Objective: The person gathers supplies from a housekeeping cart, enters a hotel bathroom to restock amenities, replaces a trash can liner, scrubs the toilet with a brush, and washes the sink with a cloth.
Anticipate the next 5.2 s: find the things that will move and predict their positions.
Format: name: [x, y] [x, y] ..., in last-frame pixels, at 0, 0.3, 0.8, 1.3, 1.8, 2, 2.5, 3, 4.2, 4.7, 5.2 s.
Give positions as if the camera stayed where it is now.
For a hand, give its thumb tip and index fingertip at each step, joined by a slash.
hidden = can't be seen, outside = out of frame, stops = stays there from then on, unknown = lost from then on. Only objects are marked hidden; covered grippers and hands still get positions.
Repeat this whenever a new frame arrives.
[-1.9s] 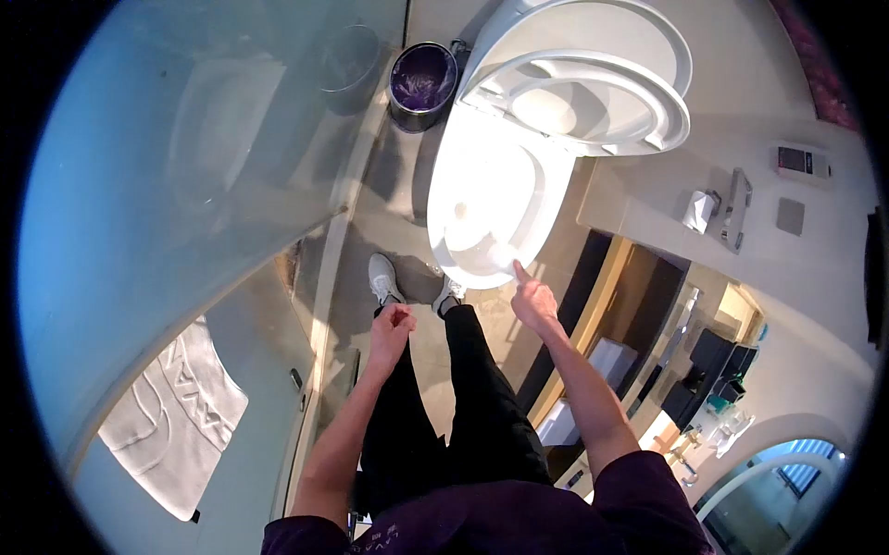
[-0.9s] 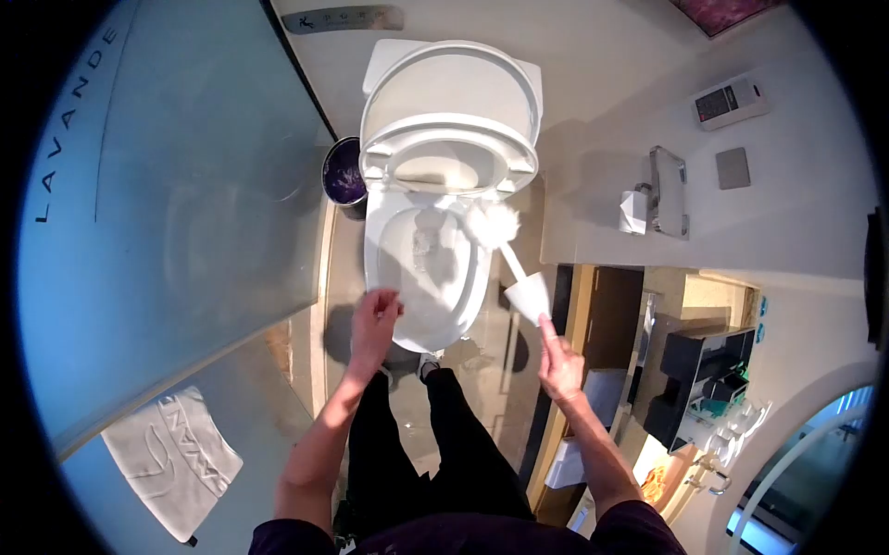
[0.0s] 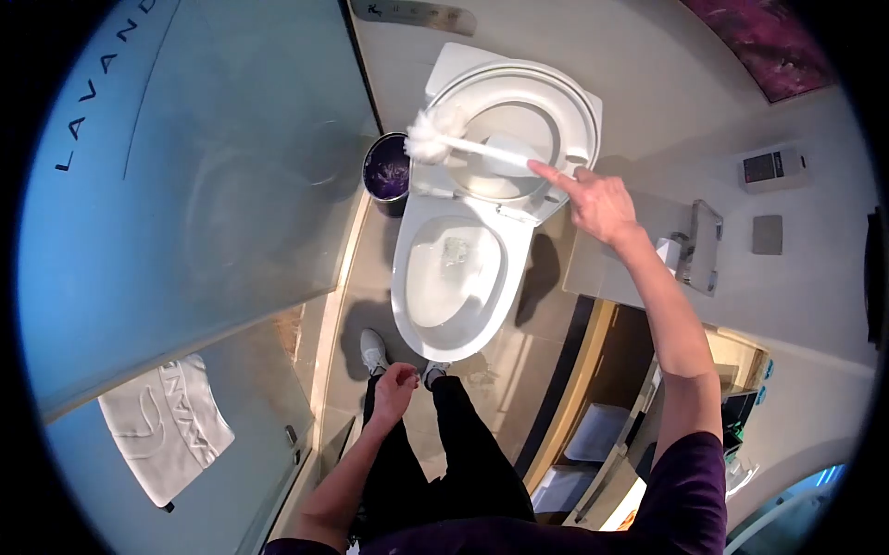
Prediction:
white toilet brush: [493, 153] [474, 205] [576, 243] [534, 163] [555, 248] [525, 285] [544, 291] [495, 305] [502, 223] [462, 190] [566, 231]
white toilet seat: [511, 143] [508, 142] [508, 142] [508, 142] [508, 142] [508, 142] [509, 148] [509, 149] hidden hidden [456, 278]
white toilet lid: [514, 133] [514, 133] [514, 133] [514, 133] [514, 133] [514, 133] [515, 145] [512, 148] [459, 280] [458, 279] [490, 256]
left hand: [411, 378]/[412, 371] [404, 380]/[405, 373] [410, 378]/[410, 372] [412, 365]/[412, 359] [444, 156]/[431, 139] [490, 85]/[473, 78] [476, 84]/[465, 86] [473, 90]/[462, 90] [408, 349]/[381, 321] [410, 352]/[401, 343] [419, 265]/[424, 267]
right hand: [584, 199]/[539, 162] [534, 237]/[500, 214] [601, 302]/[598, 265] [584, 240]/[577, 202] [578, 312]/[569, 279] [537, 347]/[538, 318] [536, 349]/[550, 324] [499, 355]/[511, 331] [533, 268]/[533, 240] [493, 225]/[477, 197] [579, 283]/[574, 247]

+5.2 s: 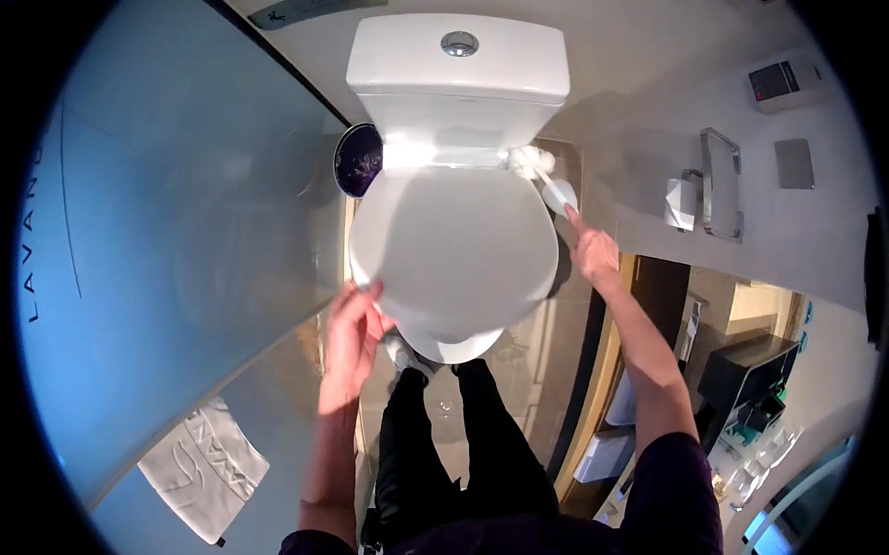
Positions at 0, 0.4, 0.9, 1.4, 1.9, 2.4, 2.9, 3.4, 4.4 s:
white toilet brush: [556, 191] [541, 296] [428, 257] [412, 239] [484, 361] [509, 306] [490, 260] [454, 385] [486, 323]
white toilet lid: [453, 253] [447, 128] [399, 169] stops
left hand: [370, 285]/[381, 283] [359, 100]/[384, 113] [381, 371]/[382, 366] [345, 391]/[345, 387] [355, 396]/[355, 391] [367, 395]/[367, 390] [375, 396]/[376, 391] stops
right hand: [583, 249]/[569, 208] [557, 352]/[566, 321] [438, 303]/[446, 269] [436, 290]/[434, 255] [507, 414]/[497, 381] [533, 356]/[520, 322] [505, 313]/[505, 281] [467, 425]/[472, 399] [512, 365]/[495, 338]

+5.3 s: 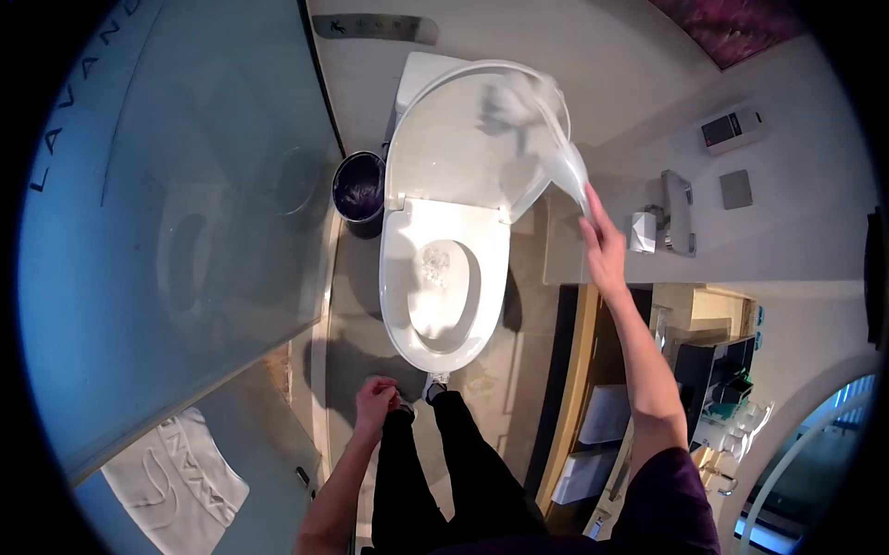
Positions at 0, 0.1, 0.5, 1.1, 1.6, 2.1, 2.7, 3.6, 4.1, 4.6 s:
white toilet brush: [560, 155] [498, 135] [481, 219] [491, 192] [596, 251] [521, 290] [513, 370] [571, 278] [450, 193] [551, 246]
white toilet seat: [443, 286] [443, 286] [443, 286] [444, 283] [463, 283] [473, 148] hidden hidden hidden hidden
white toilet lid: [474, 140] [474, 140] [474, 140] [474, 140] [474, 140] [476, 141] [460, 284] [466, 281] [452, 282] [454, 280]
left hand: [392, 389]/[393, 384] [399, 385]/[400, 380] [434, 367]/[434, 363] [444, 355]/[442, 335] [455, 376]/[466, 333] [515, 101]/[469, 46] [450, 345]/[458, 320] [432, 357]/[458, 325] [422, 371]/[443, 350] [420, 357]/[442, 335]
right hand: [583, 224]/[586, 188] [548, 202]/[537, 165] [520, 261]/[506, 231] [534, 235]/[524, 206] [613, 304]/[620, 278] [524, 334]/[533, 314] [513, 405]/[522, 380] [572, 323]/[579, 303] [494, 227]/[473, 200] [572, 287]/[567, 257]

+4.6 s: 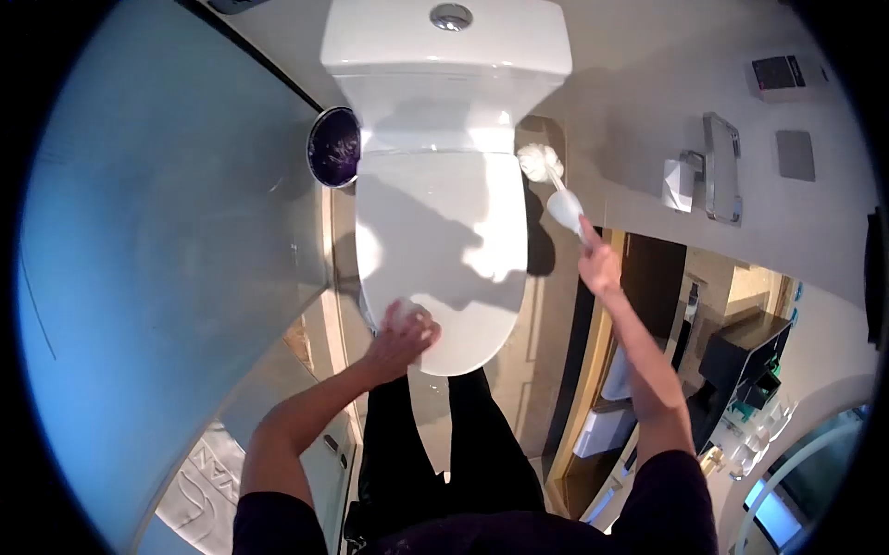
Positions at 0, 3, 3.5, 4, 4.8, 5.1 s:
white toilet brush: [563, 203] [404, 258] [424, 298] [442, 334] [424, 222] [403, 300]
white toilet lid: [442, 258] [459, 84] [458, 84] [457, 85] [452, 99] [452, 99]
left hand: [412, 347]/[432, 325] [466, 5]/[453, 1] unknown
right hand: [588, 254]/[582, 217] [404, 283]/[405, 274] unknown

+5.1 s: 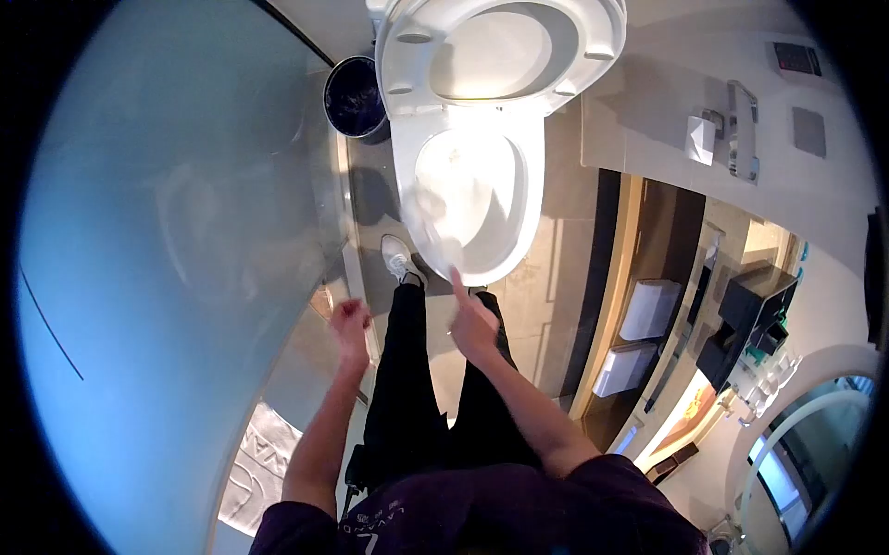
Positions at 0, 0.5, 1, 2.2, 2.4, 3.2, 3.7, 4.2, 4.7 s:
white toilet brush: [442, 244] [546, 247] [498, 290] [550, 325] [609, 390] [771, 330] [766, 304] stops
left hand: [362, 306]/[360, 304] [403, 353]/[400, 347] [440, 396]/[436, 390] [523, 423]/[520, 417] [620, 433]/[610, 417] [768, 359]/[786, 342] [811, 418]/[819, 413] [751, 398]/[762, 388] [748, 377]/[749, 374]
right hand: [462, 315]/[459, 270] [560, 296]/[566, 267] [518, 355]/[524, 317] [559, 373]/[570, 346] [605, 432]/[623, 411] [692, 448]/[708, 439] [691, 461]/[700, 456] [685, 470]/[690, 464] [684, 446]/[688, 440]

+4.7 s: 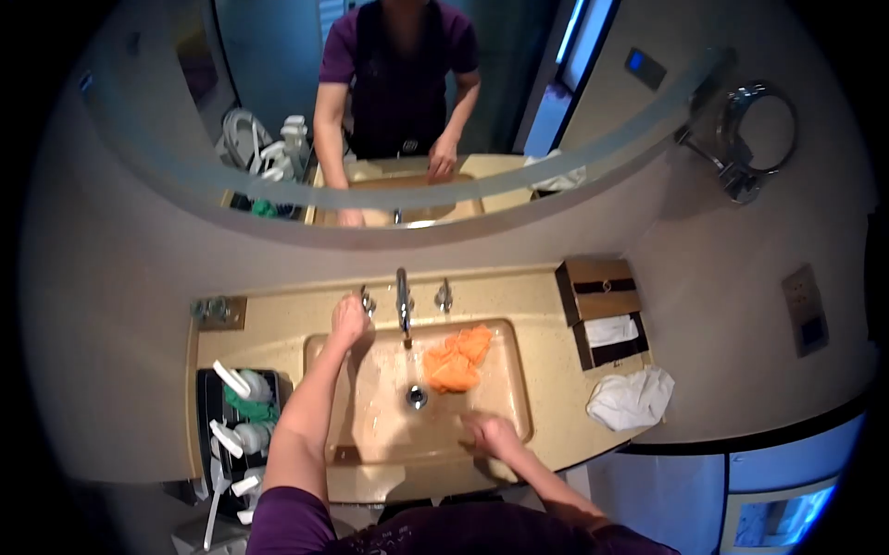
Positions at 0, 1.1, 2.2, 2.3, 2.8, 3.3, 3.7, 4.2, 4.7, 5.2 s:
orange cloth: [456, 359] [352, 366] [403, 403] [406, 404] [404, 404] [383, 372] [485, 376] [353, 376] [348, 427] [443, 366]
left hand: [360, 309]/[359, 304] [353, 403]/[350, 391] [188, 510]/[177, 489] [195, 532]/[179, 510] [198, 527]/[184, 510] [180, 458]/[167, 442] [345, 443]/[341, 436] [345, 452]/[343, 448] [341, 458]/[341, 454] [355, 446]/[355, 442]
right hand: [474, 427]/[466, 417] [351, 390]/[347, 369] [411, 427]/[405, 406] [416, 428]/[410, 407] [418, 432]/[411, 413] [401, 386]/[386, 372] [489, 407]/[482, 388] [358, 399]/[342, 376] [373, 454]/[353, 445] [459, 386]/[442, 373]

